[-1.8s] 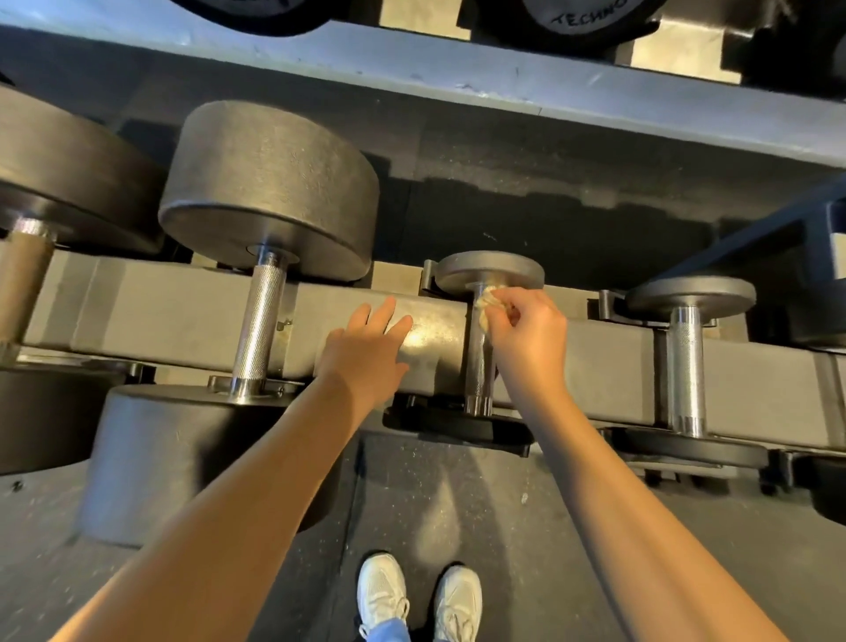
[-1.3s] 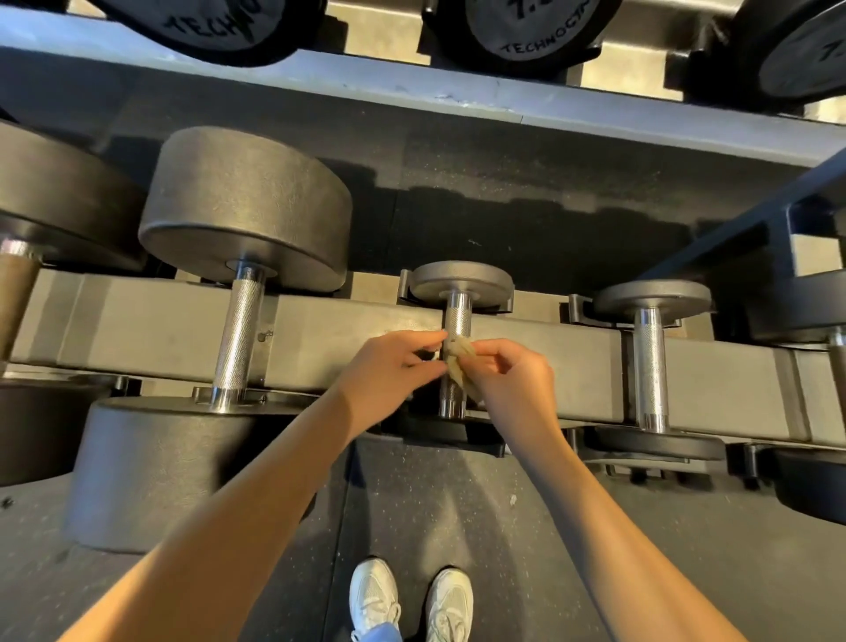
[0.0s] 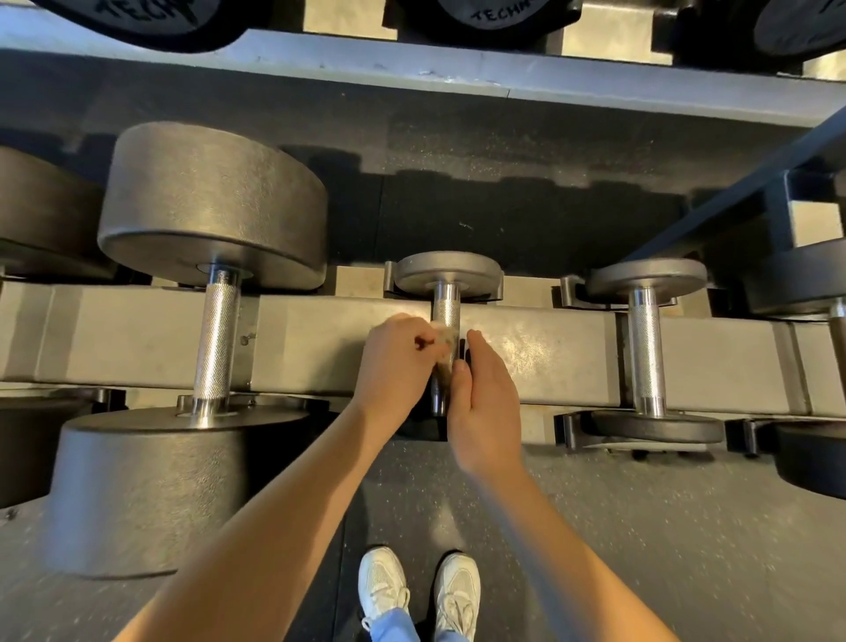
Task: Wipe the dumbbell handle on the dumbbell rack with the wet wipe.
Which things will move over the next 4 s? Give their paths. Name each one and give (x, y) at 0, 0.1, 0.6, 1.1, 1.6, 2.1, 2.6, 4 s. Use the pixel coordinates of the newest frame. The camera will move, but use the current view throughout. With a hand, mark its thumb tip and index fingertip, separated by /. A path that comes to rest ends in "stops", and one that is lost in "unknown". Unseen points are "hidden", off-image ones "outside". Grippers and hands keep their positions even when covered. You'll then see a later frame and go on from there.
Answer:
crumpled wet wipe: (443, 342) (448, 355) (442, 348) (321, 358) (219, 305) (216, 288) (211, 288) (203, 342)
left hand: (447, 334)/(449, 340) (440, 350)/(447, 353) (439, 340)/(442, 350) (325, 336)/(318, 349) (213, 303)/(209, 314) (210, 279)/(210, 284) (209, 271)/(212, 290) (204, 337)/(204, 326)
right hand: (459, 357)/(456, 335) (462, 358)/(459, 339) (463, 358)/(451, 367) (406, 323)/(395, 310) (230, 222)/(259, 158) (224, 220)/(254, 150) (221, 222)/(253, 153) (193, 324)/(182, 331)

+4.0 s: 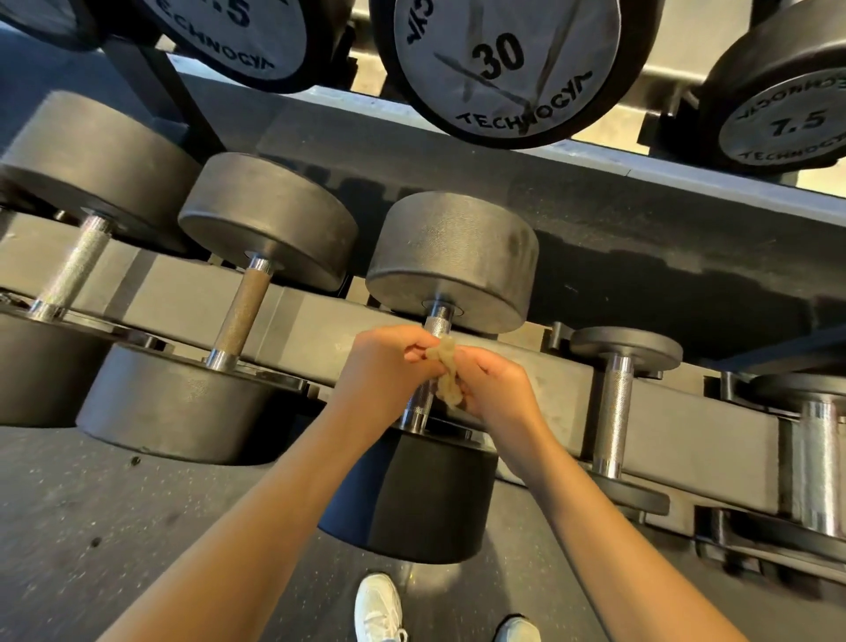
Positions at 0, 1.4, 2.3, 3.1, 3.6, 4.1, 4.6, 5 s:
crumpled wet wipe: (446, 368) (435, 359) (441, 323) (357, 356) (268, 341) (255, 298) (251, 296) (262, 281)
left hand: (445, 364)/(445, 354) (400, 278)/(410, 234) (406, 278)/(413, 232) (234, 323)/(236, 303) (159, 293)/(171, 285) (176, 293)/(186, 276) (161, 294)/(178, 279) (157, 289)/(174, 278)
right hand: (447, 353)/(430, 356) (434, 357)/(437, 375) (446, 318)/(442, 335) (353, 351)/(360, 334) (267, 328)/(280, 317) (255, 292)/(253, 302) (248, 294)/(244, 321) (259, 282)/(254, 298)

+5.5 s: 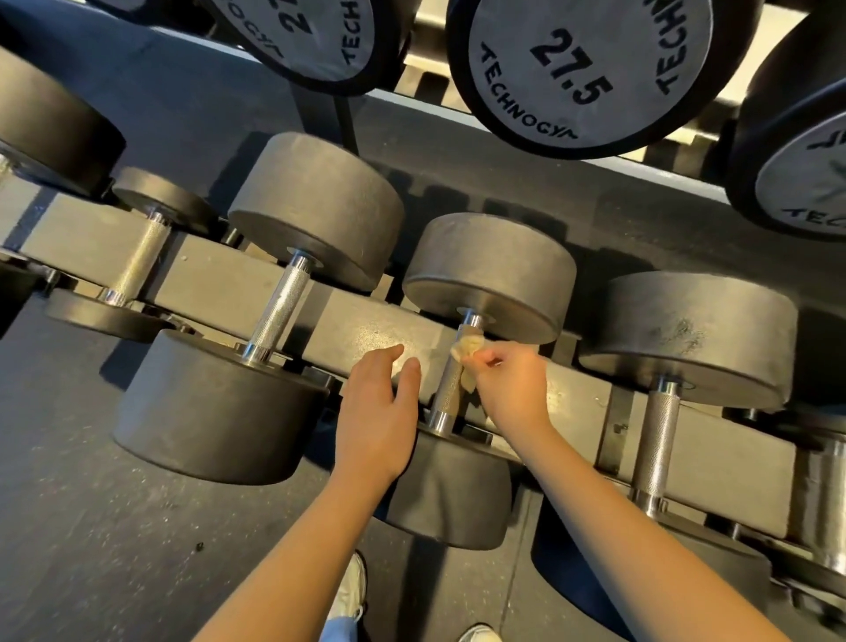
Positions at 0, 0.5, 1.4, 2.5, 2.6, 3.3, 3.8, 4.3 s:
crumpled wet wipe: (468, 353) (460, 367) (459, 330) (466, 331) (460, 357) (443, 392) (306, 292) (287, 277)
left hand: (413, 360)/(407, 338) (410, 364)/(409, 337) (453, 334)/(463, 315) (458, 335)/(461, 338) (453, 358)/(452, 365) (443, 400)/(435, 398) (306, 302)/(302, 301) (281, 281)/(273, 299)
right hand: (467, 352)/(465, 373) (457, 367)/(457, 381) (497, 374)/(479, 377) (510, 392)/(487, 383) (510, 392)/(490, 379) (492, 380)/(484, 367) (407, 320)/(417, 291) (316, 251)/(334, 193)

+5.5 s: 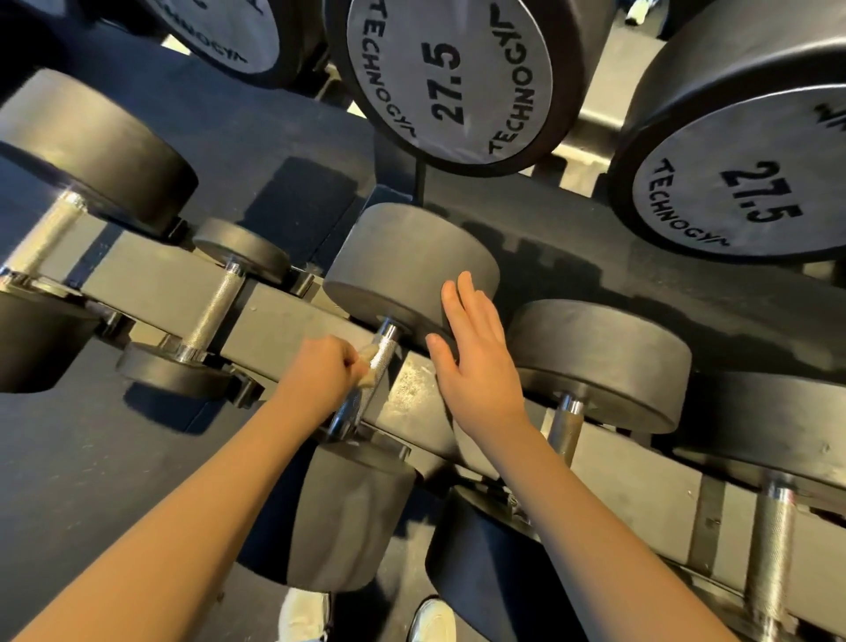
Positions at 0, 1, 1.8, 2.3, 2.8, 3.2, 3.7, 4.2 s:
crumpled wet wipe: (366, 364) (354, 398) (390, 352) (382, 341) (378, 340) (363, 369) (346, 404) (283, 338)
left hand: (362, 359)/(360, 371) (353, 384)/(337, 387) (347, 286)/(350, 243) (355, 279)/(366, 249) (352, 282)/(361, 248) (349, 284)/(361, 247) (344, 289)/(360, 250) (178, 314)/(177, 296)
right hand: (430, 330)/(447, 274) (418, 324)/(451, 274) (392, 350)/(388, 349) (385, 338)/(385, 337) (383, 331)/(375, 362) (372, 363)/(362, 383) (350, 409)/(349, 414) (292, 334)/(287, 339)

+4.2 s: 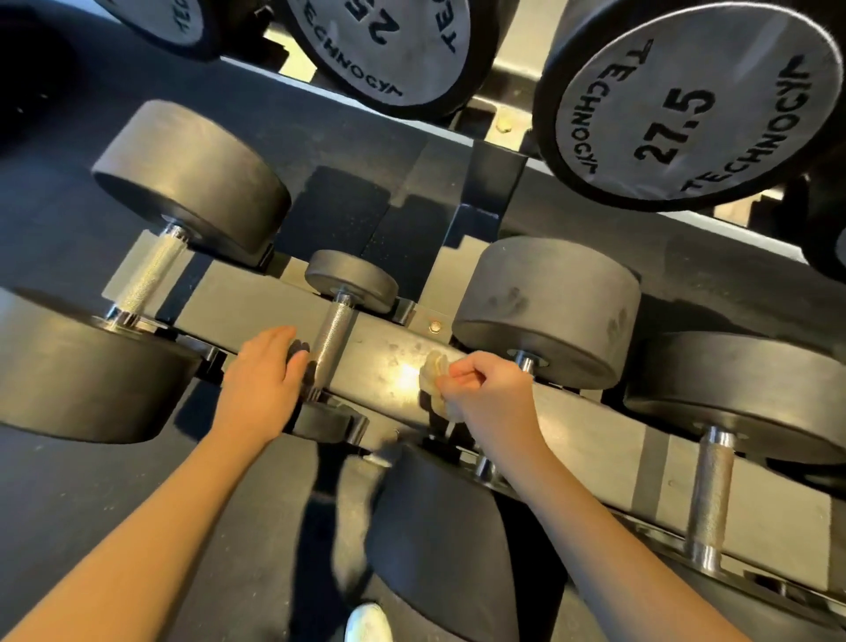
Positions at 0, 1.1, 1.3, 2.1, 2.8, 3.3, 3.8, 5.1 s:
crumpled wet wipe: (435, 380) (335, 324) (335, 318) (331, 310) (330, 311) (341, 302) (311, 349) (311, 357)
left hand: (303, 354)/(293, 333) (293, 343)/(285, 329) (291, 345)/(291, 345) (282, 339)/(282, 312) (285, 342)/(284, 315) (286, 342)/(284, 316) (310, 365)/(323, 329) (307, 351)/(312, 355)
right hand: (442, 375)/(442, 382) (336, 313)/(333, 320) (336, 321)/(333, 324) (338, 313)/(331, 318) (333, 318)/(329, 326) (348, 305)/(339, 313) (317, 339)/(306, 343) (351, 299)/(370, 258)

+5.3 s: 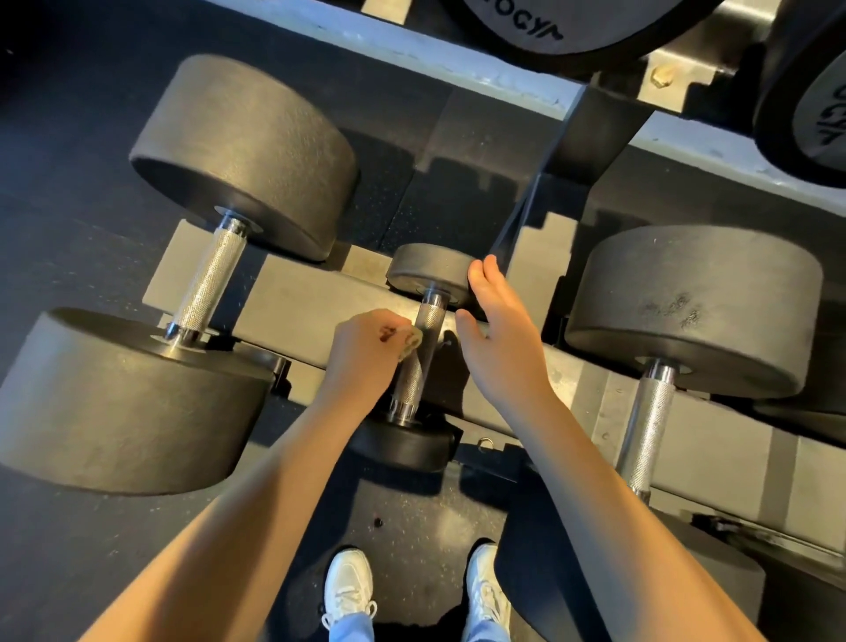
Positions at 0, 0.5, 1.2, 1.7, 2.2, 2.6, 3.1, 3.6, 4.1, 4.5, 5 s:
crumpled wet wipe: (410, 343) (384, 366) (218, 235) (211, 243) (210, 247) (203, 260) (188, 294) (211, 267) (205, 257) (189, 317) (195, 303)
left hand: (411, 327)/(416, 328) (373, 350)/(374, 351) (204, 229)/(197, 259) (200, 254)/(179, 258) (209, 247)/(198, 268) (206, 254)/(193, 271) (189, 285)/(174, 291) (132, 273)/(160, 253) (100, 265)/(144, 290) (98, 264)/(142, 283) (98, 265)/(140, 277)
right hand: (460, 306)/(476, 252) (454, 297)/(459, 250) (267, 228)/(278, 162) (269, 232)/(280, 169) (266, 229)/(277, 160) (254, 225)/(283, 164) (213, 288)/(195, 301) (235, 264)/(222, 252) (206, 251)/(212, 266) (198, 307)/(189, 321) (219, 287)/(203, 293)

